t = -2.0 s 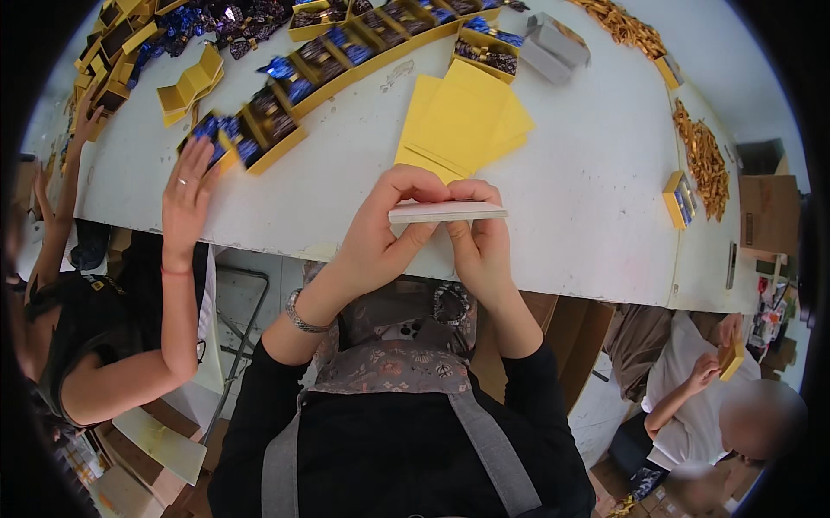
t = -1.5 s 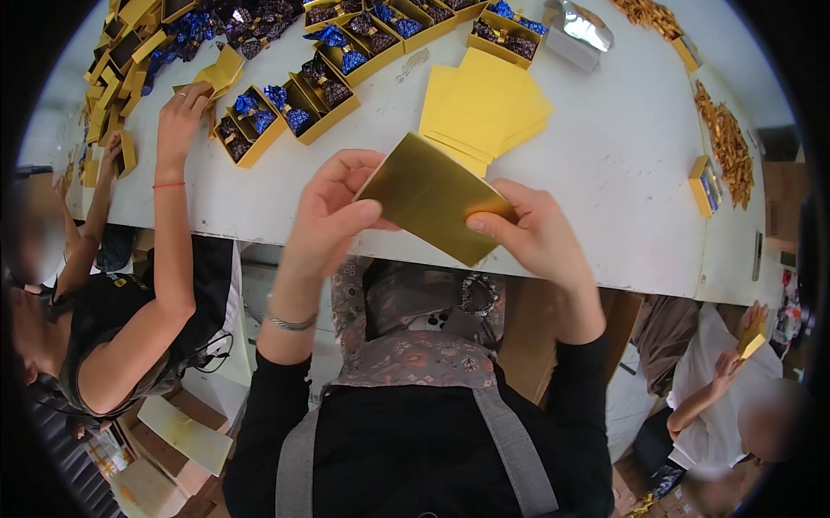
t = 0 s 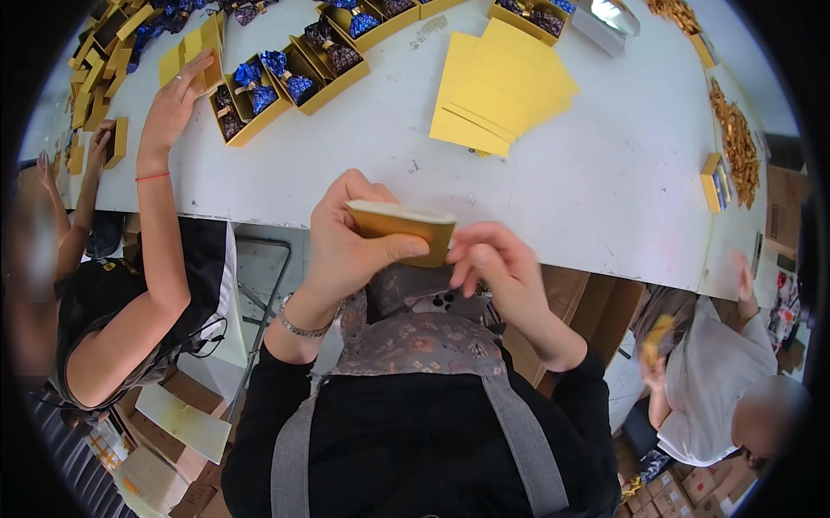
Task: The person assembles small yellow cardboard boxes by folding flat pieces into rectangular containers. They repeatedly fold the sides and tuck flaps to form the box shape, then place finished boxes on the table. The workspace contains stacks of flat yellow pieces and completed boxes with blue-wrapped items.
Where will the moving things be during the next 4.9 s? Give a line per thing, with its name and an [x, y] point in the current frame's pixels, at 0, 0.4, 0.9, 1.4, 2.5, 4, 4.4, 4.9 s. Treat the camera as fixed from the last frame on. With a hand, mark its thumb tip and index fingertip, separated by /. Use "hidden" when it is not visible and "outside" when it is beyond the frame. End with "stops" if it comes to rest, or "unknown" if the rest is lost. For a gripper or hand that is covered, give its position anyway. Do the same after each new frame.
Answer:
bunch of gold creased cardboard sheets: [402, 231] [439, 231] [446, 257] [456, 259] [431, 228] [428, 205] [438, 201] [451, 212]
left hand: [431, 257]/[399, 211] [458, 267]/[388, 128] [458, 280]/[439, 227] [471, 297]/[405, 193] [416, 269]/[456, 157] [440, 199]/[414, 183] [448, 191]/[418, 184] [486, 239]/[456, 159]
right hand: [457, 255]/[445, 239] [461, 267]/[469, 230] [464, 264]/[476, 232] [470, 267]/[485, 232] [432, 260]/[474, 188] [448, 231]/[451, 176] [455, 205]/[468, 186] [435, 228]/[453, 183]

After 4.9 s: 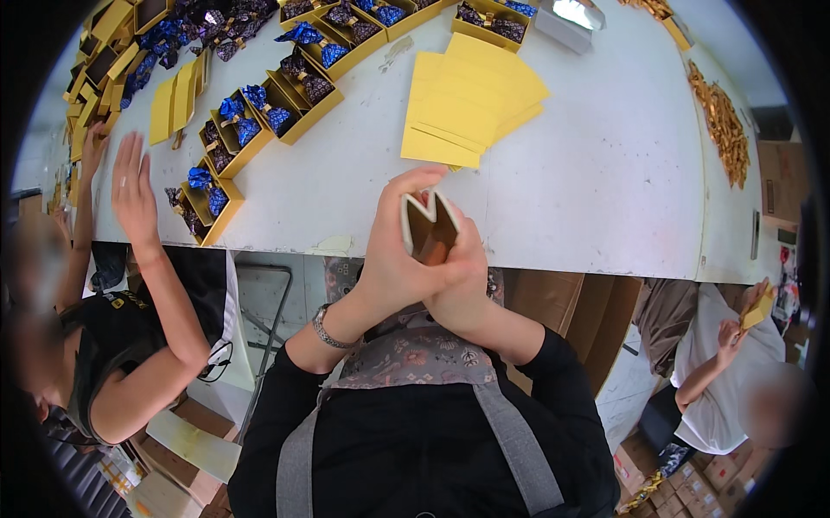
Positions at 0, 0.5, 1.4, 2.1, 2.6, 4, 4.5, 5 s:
bunch of gold creased cardboard sheets: [429, 227] [376, 238] [361, 257] [365, 202] [176, 99] [173, 79] stops
bunch of gold creased cardboard sheets: hidden hidden hidden hidden hidden [464, 98] [416, 205] [390, 197]
left hand: [464, 249]/[429, 175] [391, 250]/[379, 204] [383, 264]/[367, 215] [323, 185]/[300, 113] [170, 105]/[164, 98] [445, 106]/[425, 78] [398, 223]/[344, 160] [390, 205]/[386, 184]
right hand: [418, 243]/[430, 198] [423, 270]/[410, 203] [388, 281]/[396, 246] [432, 189]/[376, 183] [189, 108]/[200, 98] [474, 130]/[502, 83] [441, 226]/[438, 182] [419, 209]/[421, 181]

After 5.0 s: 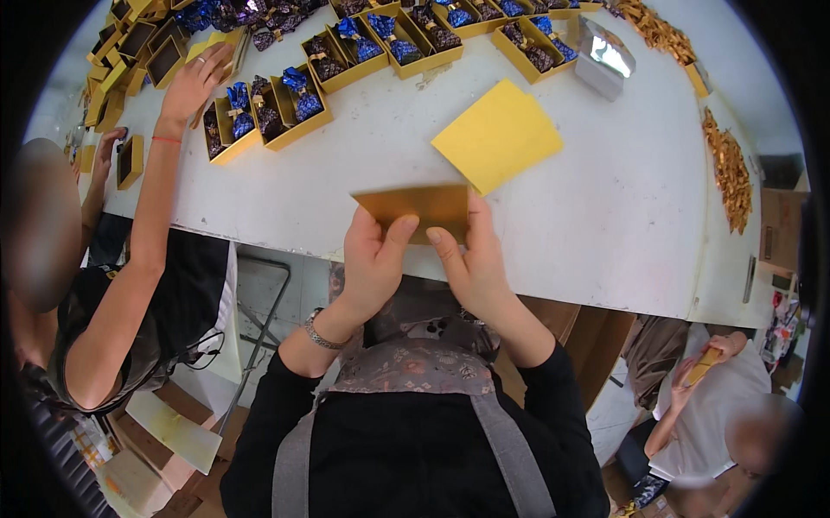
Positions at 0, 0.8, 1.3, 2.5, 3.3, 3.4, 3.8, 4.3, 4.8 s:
bunch of gold creased cardboard sheets: [412, 212] [427, 250] [417, 288] [431, 255] [412, 269] [415, 263] [431, 244] [341, 141] [203, 48]
left hand: [413, 220]/[410, 199] [404, 254]/[410, 235] [430, 329]/[438, 274] [389, 252]/[405, 216] [413, 268]/[421, 232] [411, 263]/[416, 230] [423, 239]/[414, 213] [242, 138]/[305, 104] [186, 58]/[180, 53]
right hand: [439, 227]/[444, 201] [480, 240]/[458, 215] [415, 291]/[396, 268] [443, 263]/[449, 243] [416, 274]/[406, 252] [417, 274]/[404, 254] [417, 259]/[417, 244] [351, 139]/[350, 117] [214, 33]/[234, 18]

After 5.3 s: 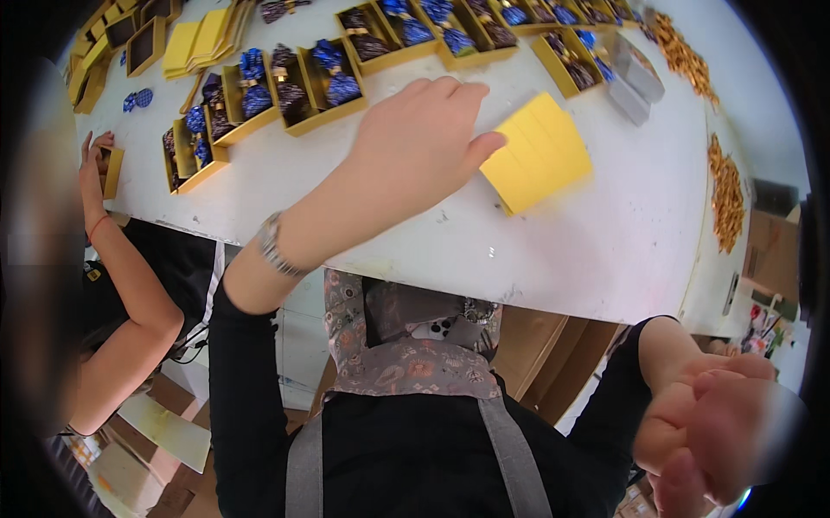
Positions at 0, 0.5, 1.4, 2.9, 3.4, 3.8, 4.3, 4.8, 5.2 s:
bunch of gold creased cardboard sheets: hidden [551, 149] [446, 255] [446, 254] [440, 257] [442, 270] [412, 258] [407, 284] [387, 259]
stack of flat yellow cardboard sheets: [537, 153] [577, 188] [539, 163] stops
left hand: [476, 147]/[473, 94] [523, 188]/[529, 131] [424, 256]/[426, 229] [410, 266]/[436, 232] [451, 261]/[438, 243] [446, 273]/[444, 249] [455, 273]/[445, 219] [422, 296]/[439, 246] [411, 270]/[413, 229]
right hand: [684, 378]/[663, 450] [542, 232]/[564, 205] [499, 267]/[490, 224] [474, 271]/[481, 246] [452, 275]/[457, 251] [442, 282]/[456, 258] [421, 292]/[445, 246] [431, 310]/[422, 266] [413, 281]/[397, 242]

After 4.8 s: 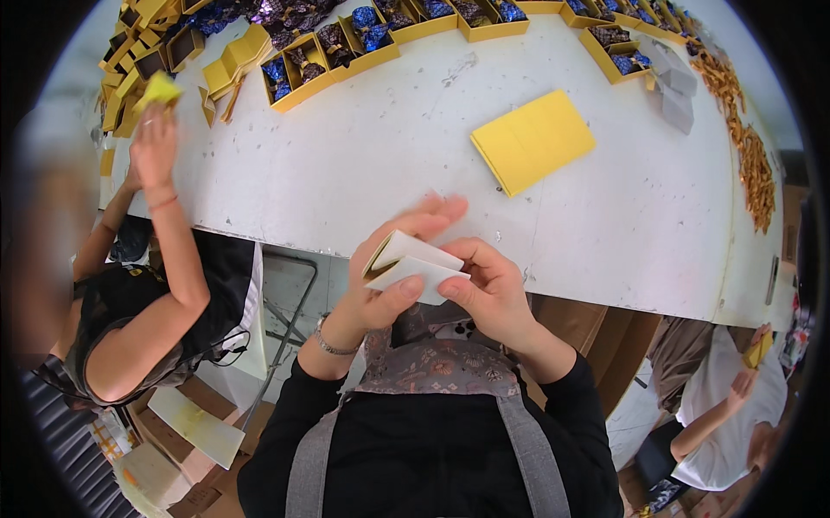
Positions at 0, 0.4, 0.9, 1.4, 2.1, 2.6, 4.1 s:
bunch of gold creased cardboard sheets: [412, 267] [393, 243] [263, 102] [232, 67] [232, 60] stops
bunch of gold creased cardboard sheets: hidden hidden hidden hidden hidden [539, 145] [463, 249]
stack of flat yellow cardboard sheets: [532, 141] [532, 141] [532, 141] [532, 141] [532, 141] [545, 152] [539, 143]
left hand: [416, 270]/[436, 225] [401, 243]/[411, 211] [229, 108]/[236, 86] [188, 107]/[187, 109] [335, 89]/[319, 54] [511, 177]/[494, 120] [445, 290]/[445, 256]
right hand: [436, 291]/[428, 249] [417, 262]/[405, 229] [281, 75]/[295, 77] [202, 80]/[208, 75] [567, 107]/[584, 77] [541, 182]/[596, 137] [485, 235]/[482, 214]

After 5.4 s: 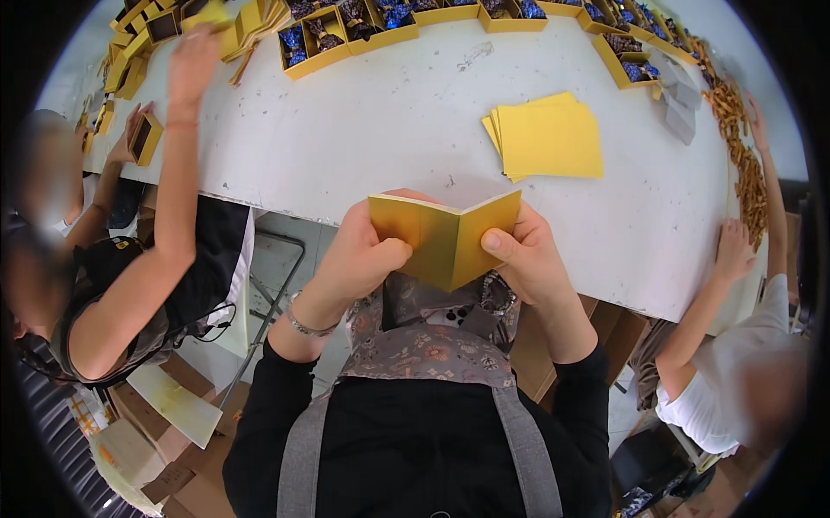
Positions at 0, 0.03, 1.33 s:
bunch of gold creased cardboard sheets: [445, 238] [446, 239] [382, 253]
left hand: [407, 250]/[436, 215] [406, 250]/[437, 216] [367, 248]/[368, 208]
right hand: [487, 230]/[470, 202] [488, 230]/[471, 201] [377, 248]/[382, 171]

